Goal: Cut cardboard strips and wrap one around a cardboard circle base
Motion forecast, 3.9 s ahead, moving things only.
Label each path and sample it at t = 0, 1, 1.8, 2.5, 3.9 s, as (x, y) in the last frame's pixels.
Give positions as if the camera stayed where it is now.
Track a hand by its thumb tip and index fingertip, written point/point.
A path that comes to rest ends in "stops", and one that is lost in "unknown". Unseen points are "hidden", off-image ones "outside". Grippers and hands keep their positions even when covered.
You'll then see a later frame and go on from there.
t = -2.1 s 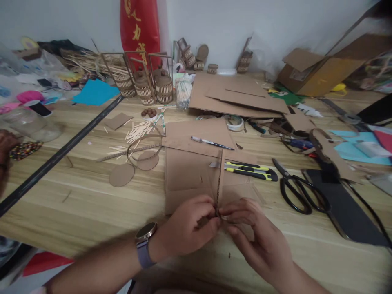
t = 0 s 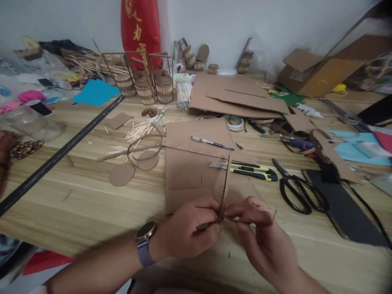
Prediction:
narrow corrugated cardboard strip: (224, 194) (216, 197) (219, 201) (220, 204) (215, 213)
thin brown paper liner strip: (251, 223) (254, 233) (261, 230) (266, 218) (279, 234)
left hand: (222, 226)/(209, 236) (213, 228)/(206, 233) (221, 222)/(212, 226) (215, 225)/(208, 229) (221, 223)/(208, 225)
right hand: (240, 220)/(241, 228) (232, 221)/(227, 226) (228, 228)/(227, 225) (237, 216)/(233, 218) (234, 225)/(231, 227)

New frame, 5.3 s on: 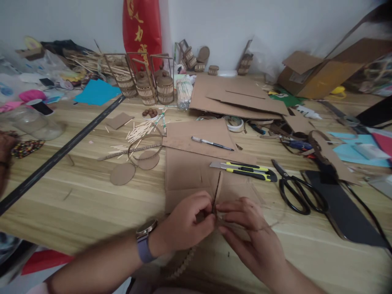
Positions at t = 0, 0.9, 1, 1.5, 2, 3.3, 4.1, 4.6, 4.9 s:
narrow corrugated cardboard strip: (214, 214) (203, 245) (201, 246) (195, 255) (197, 255) (193, 258) (195, 253) (194, 258) (193, 258)
thin brown paper liner strip: (276, 223) (292, 230) (278, 215) (297, 223) (273, 215) (276, 214) (296, 212) (294, 216) (300, 207)
right hand: (223, 222)/(223, 223) (229, 222)/(229, 225) (224, 221)/(223, 222) (232, 217)/(227, 219) (228, 221)/(227, 223) (223, 219)/(221, 220) (233, 219)/(229, 221) (228, 217)/(223, 217) (236, 213)/(231, 216)

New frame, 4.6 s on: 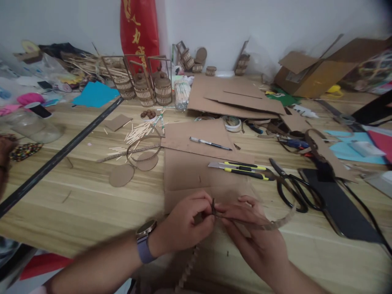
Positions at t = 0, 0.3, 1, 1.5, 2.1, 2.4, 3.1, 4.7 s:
narrow corrugated cardboard strip: (194, 257) (192, 258) (195, 257) (192, 258) (217, 235) (222, 223) (224, 185) (184, 160)
thin brown paper liner strip: (291, 214) (296, 205) (280, 209) (269, 199) (282, 219) (301, 237) (294, 175) (274, 153)
left hand: (211, 217)/(205, 223) (212, 219)/(204, 225) (212, 216)/(205, 224) (214, 218)/(206, 227) (224, 231)/(214, 236) (228, 234)/(224, 235) (210, 195)/(206, 208) (175, 174)/(180, 181)
right hand: (227, 216)/(222, 217) (234, 212)/(229, 215) (225, 216)/(222, 218) (240, 202)/(240, 207) (234, 210)/(225, 213) (239, 201)/(234, 208) (302, 164)/(293, 166) unknown

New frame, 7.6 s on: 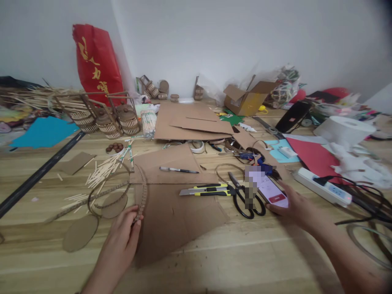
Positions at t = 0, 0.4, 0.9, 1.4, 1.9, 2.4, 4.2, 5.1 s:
narrow corrugated cardboard strip: (144, 198) (144, 197) (143, 198) (139, 189) (166, 158) (181, 162) (151, 185) (192, 196)
smartphone: hidden (271, 189) (279, 184) (280, 189) stops
yellow and black utility knife: (208, 190) (208, 190) (208, 190) (204, 191) (208, 236) (189, 274) (189, 274) (204, 192)
black and clear pen: (179, 170) (179, 170) (179, 170) (179, 170) (179, 170) (183, 178) hidden (128, 209)
large scored cardboard sheet: (175, 202) (175, 202) (175, 202) (175, 202) (175, 202) (177, 202) (196, 121) (196, 123)
wide flat cardboard strip: (173, 177) (173, 177) (173, 177) (173, 177) (173, 177) (175, 177) (164, 192) (122, 229)
left hand: (138, 220)/(140, 219) (137, 220)/(141, 219) (137, 220)/(141, 217) (135, 214)/(141, 213) (161, 182)/(165, 182) (175, 184)/(173, 179) (143, 206)/(145, 211) (167, 221)/(168, 225)

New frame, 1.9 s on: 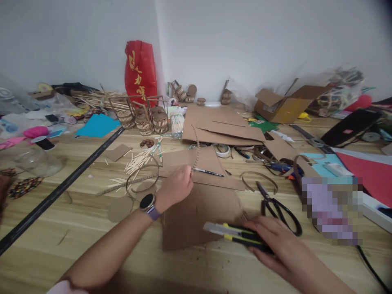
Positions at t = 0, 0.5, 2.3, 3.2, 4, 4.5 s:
narrow corrugated cardboard strip: (197, 157) (208, 163) (179, 180) (220, 196) (224, 221) (229, 219)
yellow and black utility knife: (240, 235) (231, 256) (231, 256) (241, 192) (225, 190) (239, 192)
black and clear pen: (208, 172) (208, 179) hidden (158, 197) stops
large scored cardboard sheet: (199, 203) (200, 201) (225, 125) stops
wide flat cardboard strip: (205, 179) (201, 177) (189, 189) (154, 212) stops
left hand: (187, 179)/(191, 180) (198, 184)/(198, 179) (169, 198)/(171, 203) (191, 216)/(191, 219) (197, 236)/(196, 225) (196, 229)/(197, 227)
right hand: (250, 243)/(237, 227) (236, 206)/(237, 202) (239, 143)/(237, 144) (237, 214)/(229, 200) (218, 188)/(214, 186) (200, 158)/(202, 154)

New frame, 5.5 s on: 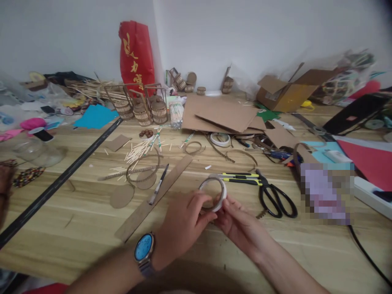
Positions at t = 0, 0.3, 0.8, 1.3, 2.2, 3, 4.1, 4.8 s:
narrow corrugated cardboard strip: (245, 222) (245, 222) (245, 222) (245, 222) (245, 222) (223, 225) (200, 226) (251, 237)
white double-sided tape roll: (212, 194) (214, 201) (212, 201) (220, 195) (229, 200) (244, 246) (228, 248) (221, 249)
left hand: (214, 212)/(211, 207) (209, 209)/(212, 207) (206, 211)/(212, 207) (205, 214)/(207, 216) (206, 218)/(209, 224) (203, 244)/(208, 232) (190, 225)/(192, 227) (191, 229)/(191, 226)
right hand: (222, 200)/(217, 201) (230, 201)/(231, 199) (218, 216)/(213, 215) (220, 214)/(216, 210) (229, 210)/(222, 208) (241, 218)/(243, 224) (216, 226)/(225, 231) (208, 223)/(212, 232)

